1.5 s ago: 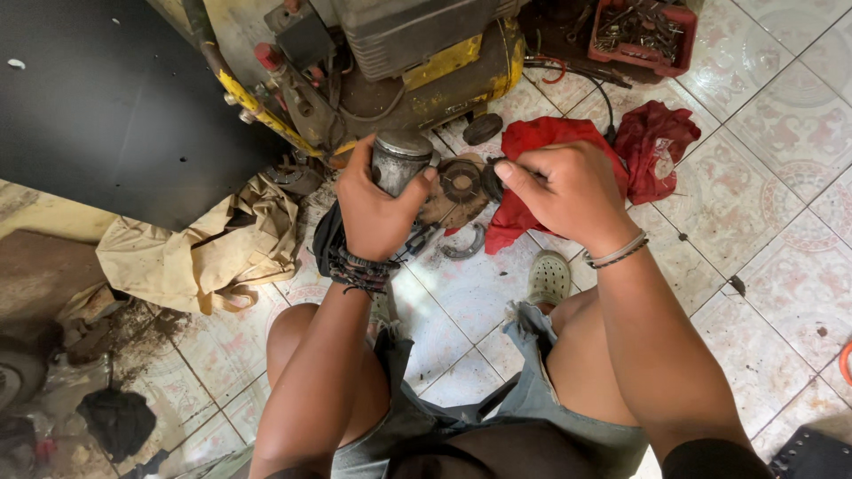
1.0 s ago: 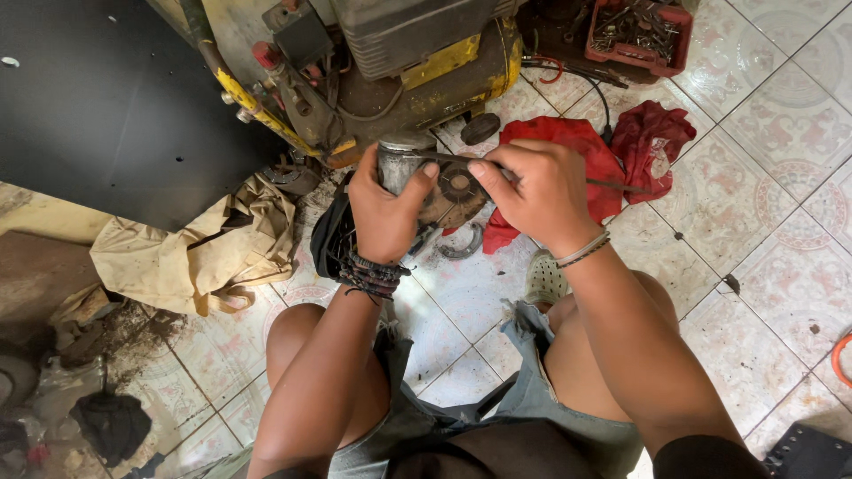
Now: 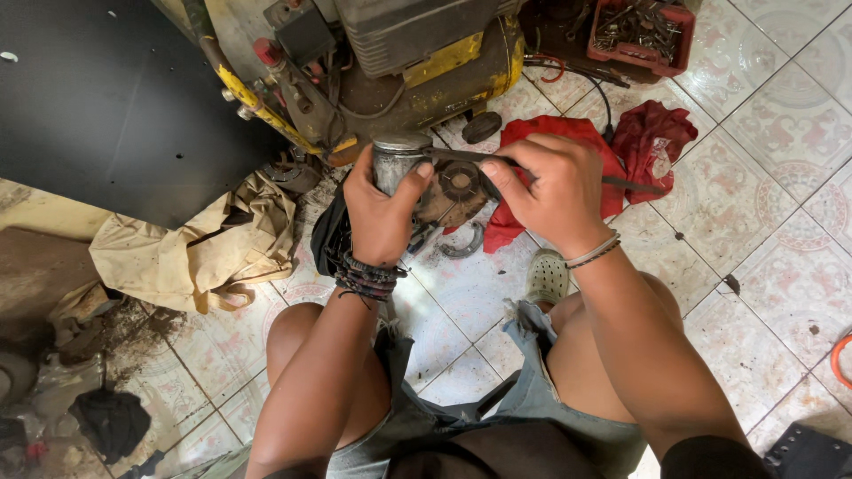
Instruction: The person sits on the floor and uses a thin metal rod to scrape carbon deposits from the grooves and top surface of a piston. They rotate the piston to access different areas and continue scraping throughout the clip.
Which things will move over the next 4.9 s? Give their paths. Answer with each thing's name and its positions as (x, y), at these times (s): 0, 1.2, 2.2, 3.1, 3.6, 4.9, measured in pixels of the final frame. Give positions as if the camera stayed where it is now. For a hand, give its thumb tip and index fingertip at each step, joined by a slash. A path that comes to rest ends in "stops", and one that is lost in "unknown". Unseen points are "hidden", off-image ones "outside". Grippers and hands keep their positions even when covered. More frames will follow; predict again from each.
grey metal piston: (401, 162) (418, 165) (421, 169) (420, 171) (431, 184) (437, 182)
thin metal hacksaw blade: (539, 170) (529, 172) (554, 168) (542, 166) (517, 169) (508, 178)
left hand: (421, 161)/(403, 143) (424, 158)/(430, 148) (436, 164)/(404, 133) (432, 172)/(412, 137) (422, 178)/(436, 148) (453, 180)/(429, 134)
right hand: (488, 161)/(495, 164) (484, 157)/(470, 148) (498, 149)/(469, 141) (496, 150)/(470, 143) (497, 153)/(480, 139) (484, 157)/(466, 142)

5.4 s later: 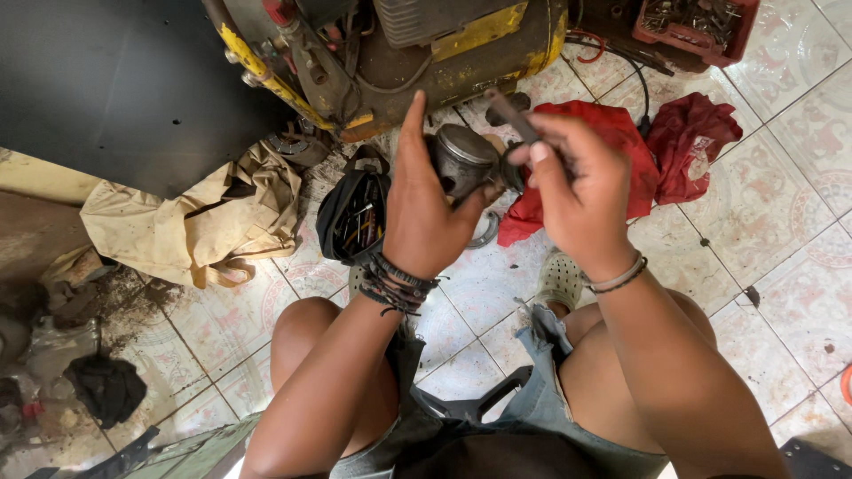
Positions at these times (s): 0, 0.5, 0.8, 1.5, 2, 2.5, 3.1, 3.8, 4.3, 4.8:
grey metal piston: (463, 161) (477, 138) (469, 161) (466, 176) (466, 183) (465, 187) (455, 181) (484, 206) stops
thin metal hacksaw blade: (539, 144) (521, 135) (555, 177) (574, 168) (580, 168) (594, 171) (613, 173) (606, 178) (603, 183) (598, 189)
left hand: (492, 186)/(417, 83) (462, 129)/(487, 85) (500, 182)/(464, 116) (496, 187)/(466, 136) (489, 186)/(468, 144) (495, 201)/(465, 143) (477, 191)/(459, 134) (478, 221)/(506, 157) (483, 234)/(512, 159) (481, 234)/(510, 155)
right hand: (539, 145)/(525, 123) (519, 143)/(517, 133) (520, 155)/(508, 134) (523, 156)/(507, 145) (524, 158)/(503, 145) (532, 167)/(518, 150) (557, 156)/(545, 153) (562, 168)/(548, 156) (559, 178)/(545, 168) (564, 191)/(551, 178)

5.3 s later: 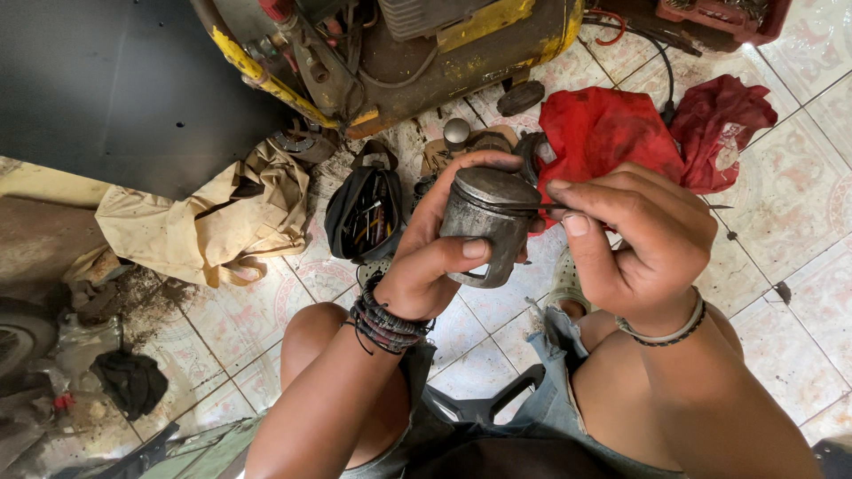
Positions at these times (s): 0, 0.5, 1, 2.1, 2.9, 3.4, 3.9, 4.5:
grey metal piston: (489, 225) (484, 212) (474, 158) (449, 179) (446, 195) (433, 197) (444, 195) (450, 200)
thin metal hacksaw blade: (612, 206) (613, 202) (562, 153) (610, 226) (625, 221) (608, 222) stops
left hand: (486, 251)/(515, 163) (469, 223)/(503, 153) (481, 184)/(420, 100) (410, 177)/(427, 99) (414, 191)/(423, 130) (393, 190)/(411, 128) (406, 186)/(419, 130) (412, 189)/(426, 136)
right hand: (574, 209)/(564, 194) (586, 191)/(575, 182) (544, 176)/(534, 140) (539, 232)/(534, 227) (516, 237)/(533, 240) (519, 237)/(532, 236) (522, 237)/(536, 238) (522, 243)/(537, 246)

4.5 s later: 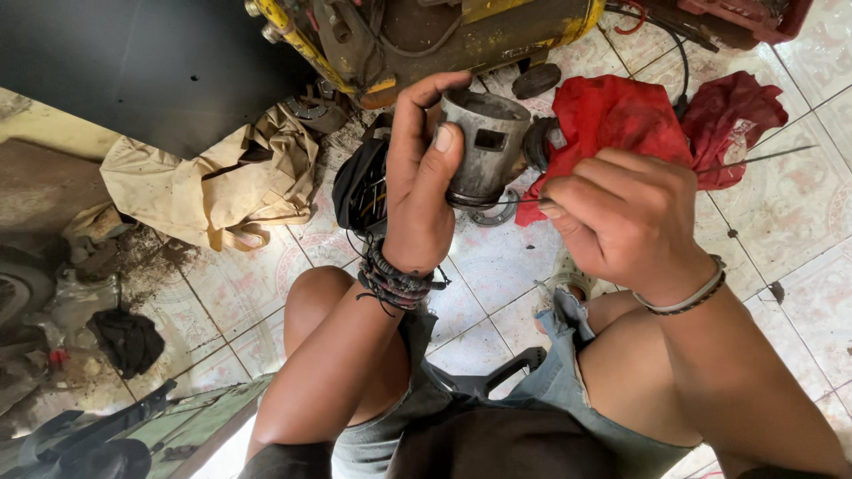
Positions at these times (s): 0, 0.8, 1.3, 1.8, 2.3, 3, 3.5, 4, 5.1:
grey metal piston: (482, 148) (480, 146) (473, 144) (468, 143) (458, 140) (468, 138) (474, 142) (467, 137) (458, 136)
thin metal hacksaw blade: (636, 180) (642, 180) (645, 175) (641, 176) (638, 173) (633, 172) (645, 177) (631, 170) (634, 157)
left hand: (447, 130)/(462, 83) (451, 132)/(463, 80) (440, 130)/(449, 80) (434, 126)/(446, 76) (420, 120)/(438, 73) (434, 120)/(442, 75) (443, 124)/(447, 78) (437, 121)/(440, 78) (407, 114)/(425, 72)
right hand: (548, 197)/(559, 205) (544, 199)/(557, 207) (545, 192)/(559, 203) (542, 190)/(556, 202) (541, 186)/(555, 192) (535, 188)/(549, 188) (543, 191)/(557, 196) (530, 186)/(544, 186) (540, 186)/(540, 182)

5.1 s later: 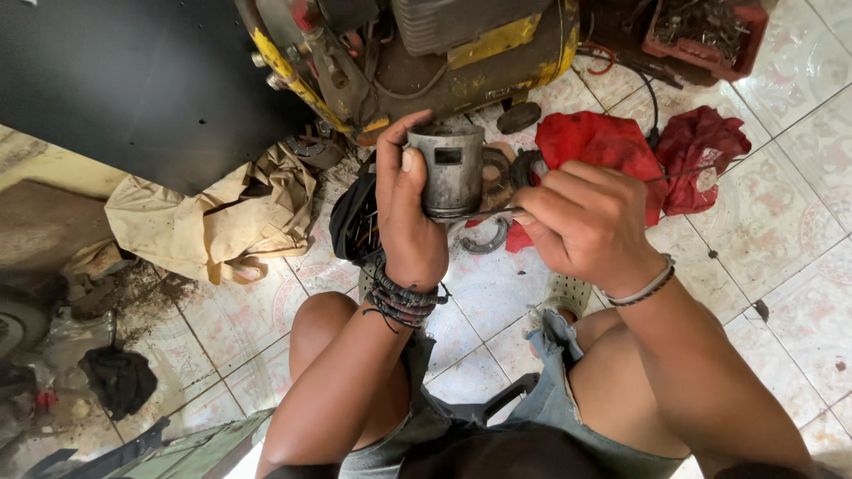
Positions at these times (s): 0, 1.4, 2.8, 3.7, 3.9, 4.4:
thin metal hacksaw blade: (602, 186) (608, 194) (589, 190) (581, 184) (580, 185) (572, 190)
left hand: (401, 153)/(416, 117) (420, 156)/(415, 112) (419, 173)/(422, 115) (404, 142)/(411, 113) stops
right hand: (522, 214)/(523, 211) (523, 209)/(524, 208) (517, 218)/(518, 212) (506, 198)/(507, 189) (497, 201)/(495, 188) (503, 201)/(504, 192)

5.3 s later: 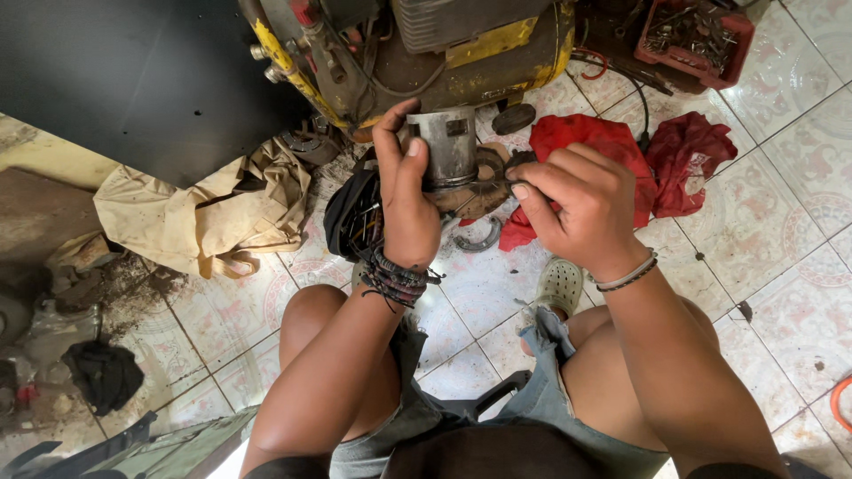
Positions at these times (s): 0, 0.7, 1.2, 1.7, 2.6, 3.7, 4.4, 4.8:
grey metal piston: (445, 148) (458, 153) (464, 153) (471, 157) (444, 144) (459, 160) stops
thin metal hacksaw blade: (579, 178) (606, 183) (598, 182) (613, 183) (598, 182) (597, 184) (593, 185) (584, 183)
left hand: (413, 139)/(409, 100) (440, 140)/(426, 105) (435, 142)/(425, 104) (443, 150)/(430, 108) (413, 136)/(399, 101) (430, 154)/(419, 118) (438, 151)/(427, 116) (432, 147)/(421, 118)
right hand: (519, 183)/(514, 177) (521, 190)/(523, 182) (521, 190)/(522, 188) (516, 192)/(518, 189) (536, 183)/(537, 183) (520, 195)/(522, 194) (518, 194)/(518, 190) (514, 191)/(513, 186)

